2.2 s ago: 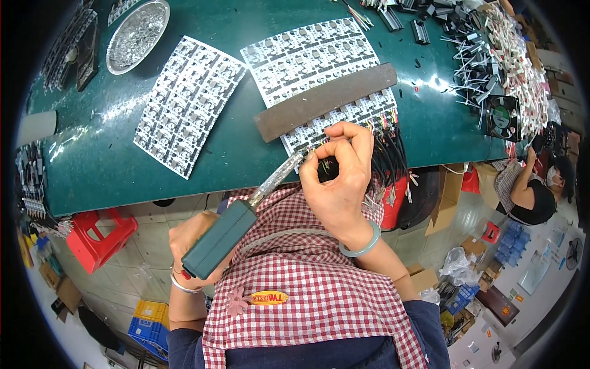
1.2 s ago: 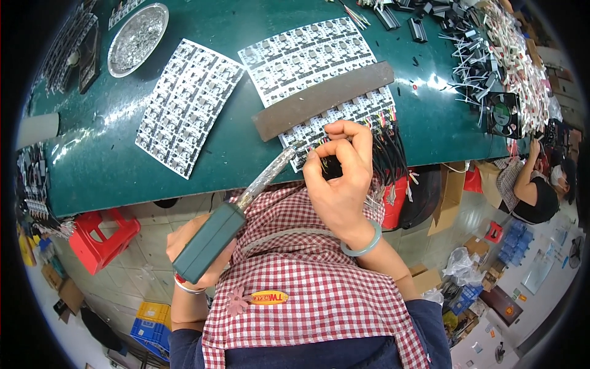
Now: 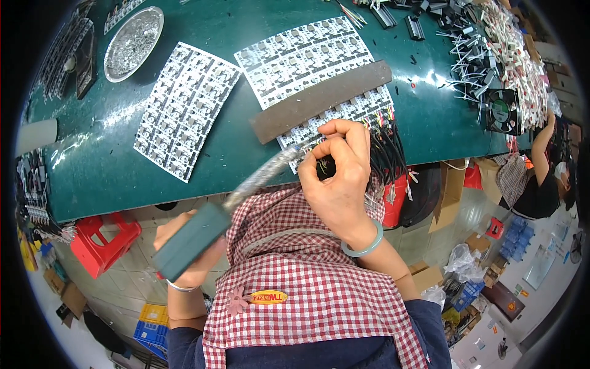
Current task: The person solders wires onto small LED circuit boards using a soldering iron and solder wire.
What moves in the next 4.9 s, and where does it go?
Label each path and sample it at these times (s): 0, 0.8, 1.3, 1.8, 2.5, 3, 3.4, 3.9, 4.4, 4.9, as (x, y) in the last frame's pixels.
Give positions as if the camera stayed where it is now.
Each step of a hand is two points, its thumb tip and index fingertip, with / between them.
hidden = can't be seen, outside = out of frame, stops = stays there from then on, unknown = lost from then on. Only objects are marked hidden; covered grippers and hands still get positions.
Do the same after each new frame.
dark green soldering gun: (203, 232) (202, 239) (216, 236) (220, 235) (201, 240) (124, 221) (58, 153) (71, 133) stops
flat brown metal bar: (322, 100) (322, 100) (322, 100) (322, 100) (322, 100) (322, 100) (322, 100) (322, 100) (338, 90) (206, 98)
left hand: (223, 242)/(212, 225) (222, 244)/(211, 227) (228, 245)/(221, 230) (227, 246)/(217, 230) (220, 249)/(208, 231) (156, 231)/(126, 208) (66, 149)/(72, 138) (70, 138)/(76, 141) (308, 126)/(312, 83) (212, 146)/(197, 119)
right hand: (315, 158)/(321, 159) (308, 162)/(315, 159) (312, 160)/(318, 160) (311, 162)/(316, 162) (310, 161)/(316, 160) (314, 157)/(318, 157) (324, 152)/(328, 152) (368, 112)/(386, 92) (363, 110)/(382, 92) (364, 108)/(382, 91)

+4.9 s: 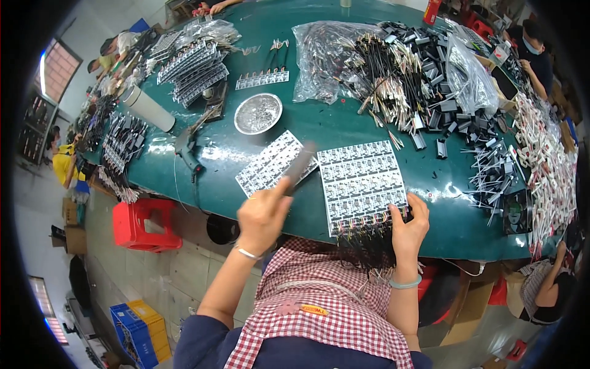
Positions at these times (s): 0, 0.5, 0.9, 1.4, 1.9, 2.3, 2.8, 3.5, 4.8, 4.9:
flat brown metal bar: (295, 171) (225, 169) (220, 175) stops
white circuit board panel: (362, 180) (364, 174) (346, 216) (338, 271) (329, 256) (314, 226) (308, 198) stops
white circuit board panel: hidden hidden (376, 185) (376, 185) (376, 185) (376, 185) (376, 185) (366, 190) (383, 234) (374, 238)
circuit board strip with wires: hidden hidden hidden hidden hidden (388, 256) (382, 144) (264, 76) stops
left hand: (287, 201)/(286, 180) (230, 176)/(225, 161) (376, 207)/(371, 194) (369, 251)/(360, 241) (381, 227)/(370, 219) (367, 193)/(355, 190) (378, 147)/(371, 159) (252, 71)/(249, 70) (402, 227)/(414, 213) (397, 233)/(409, 220)
right hand: (393, 208)/(408, 197) (393, 200)/(399, 189) (389, 229)/(394, 211) (375, 267)/(376, 248) (379, 241)/(383, 223) (415, 230)/(420, 216) (395, 108)/(398, 83) (390, 219)/(407, 203) (422, 242)/(428, 229) (416, 248)/(421, 234)

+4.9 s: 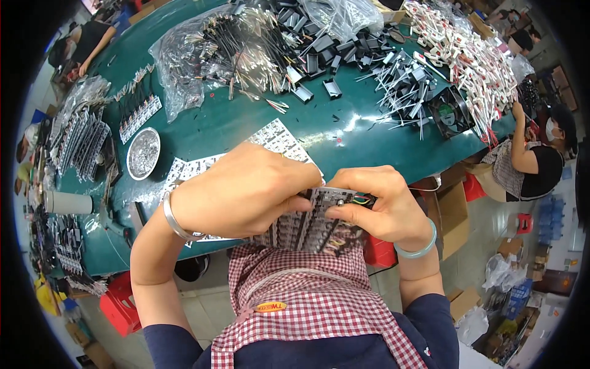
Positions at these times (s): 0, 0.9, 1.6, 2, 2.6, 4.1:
white circuit board panel: (290, 220) (267, 228) (235, 201) (261, 196) (261, 196) hidden
white circuit board panel: (278, 146) (278, 146) (278, 146) (278, 146) (295, 166) (311, 186)
circuit board strip with wires: hidden hidden (340, 197) (182, 117) (138, 116) (143, 114)
left hand: (300, 212)/(306, 191) (298, 194)/(296, 174) (269, 172)/(267, 158) (271, 138)/(274, 136) (143, 111)/(139, 116) (306, 177)/(306, 165)
right hand: (335, 214)/(331, 198) (321, 196)/(310, 175) (352, 150)/(353, 137) (262, 84)/(265, 58) (324, 193)/(332, 177) (333, 194)/(336, 172)

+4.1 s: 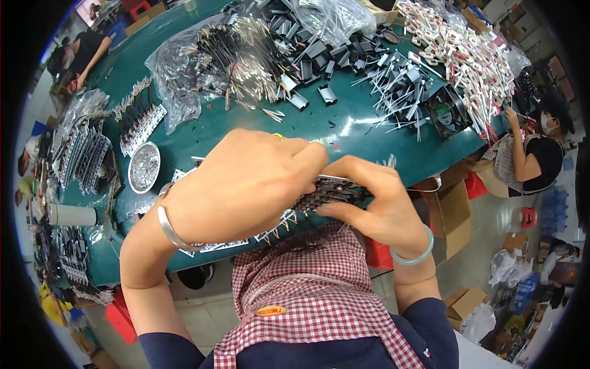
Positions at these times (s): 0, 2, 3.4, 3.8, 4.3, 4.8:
white circuit board panel: (309, 194) (205, 204) stops
circuit board strip with wires: hidden (333, 167) (133, 126) (136, 130) stops
left hand: (300, 188)/(299, 176) (238, 155)/(236, 145) (139, 120)/(137, 119) (278, 186)/(279, 155) (260, 185)/(257, 158) (271, 166)/(265, 155)
right hand: (328, 203)/(330, 181) (343, 132)/(344, 129) (312, 209)/(326, 180) (314, 203)/(325, 174) (314, 198)/(321, 165) (320, 193)/(326, 161)

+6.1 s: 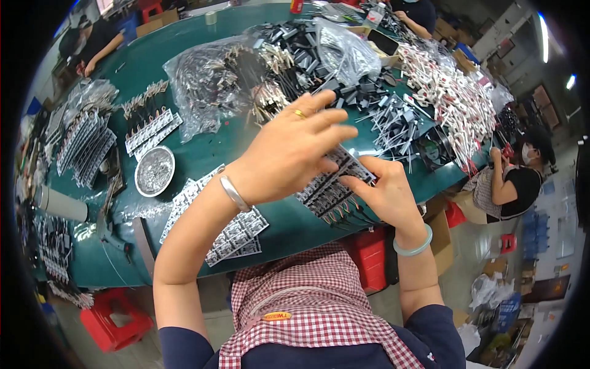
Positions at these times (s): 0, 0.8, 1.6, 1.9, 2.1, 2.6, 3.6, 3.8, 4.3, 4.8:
white circuit board panel: (217, 226) (217, 226) (217, 226) (217, 226) (217, 226) (217, 226) (217, 226) (217, 226) (210, 218) (187, 222)
white circuit board panel: (327, 177) (288, 237) (315, 237) (308, 214) (333, 227) (312, 211) (307, 202) (312, 204) (313, 212) (302, 231)
circuit board strip with wires: hidden hidden hidden hidden (380, 216) (376, 157) (147, 129) stops
left hand: (331, 156)/(345, 128) (330, 204)/(318, 190) (362, 188)/(349, 183) (356, 192)/(347, 178) (368, 174)/(363, 175) (350, 144)/(352, 148) (149, 119)/(150, 123) (152, 140)/(148, 131) (238, 258)/(222, 234) (183, 261)/(176, 249)
right hand: (345, 179)/(353, 174) (335, 212)/(337, 206) (359, 188)/(350, 178) (358, 191)/(357, 182) (386, 177)/(381, 172) (394, 114)/(398, 115) (312, 177)/(308, 164) (317, 199)/(312, 181) (319, 203)/(326, 186) (239, 203)/(243, 183)

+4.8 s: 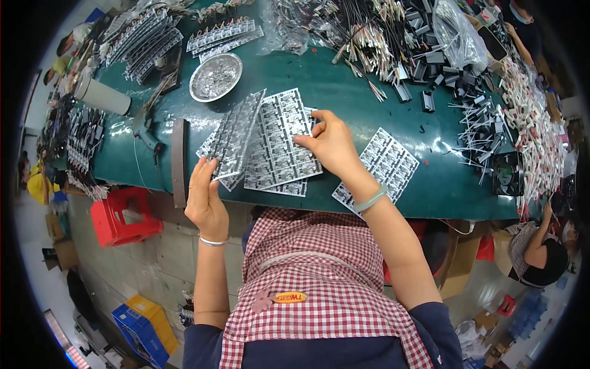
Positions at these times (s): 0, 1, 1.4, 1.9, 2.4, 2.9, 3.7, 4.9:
white circuit board panel: (286, 184) (286, 184) (286, 184) (286, 184) (286, 184) (286, 184) (286, 184) (338, 163)
white circuit board panel: (284, 140) (370, 174) (356, 179) (354, 152) (350, 162) (354, 163) (356, 161) hidden
left hand: (214, 177)/(211, 162) (286, 221)/(288, 212) (333, 211)/(331, 223) (310, 178)/(302, 168) (308, 197)/(302, 190) (310, 195)/(305, 187) (302, 192)/(299, 181) (310, 187)/(306, 164)
right hand: (300, 136)/(311, 117) (408, 176)/(417, 171) (389, 188)/(403, 177) (385, 190)/(393, 183) (391, 189)/(393, 182) (394, 194)/(396, 189) (400, 177)/(402, 169) (369, 151)/(377, 140)

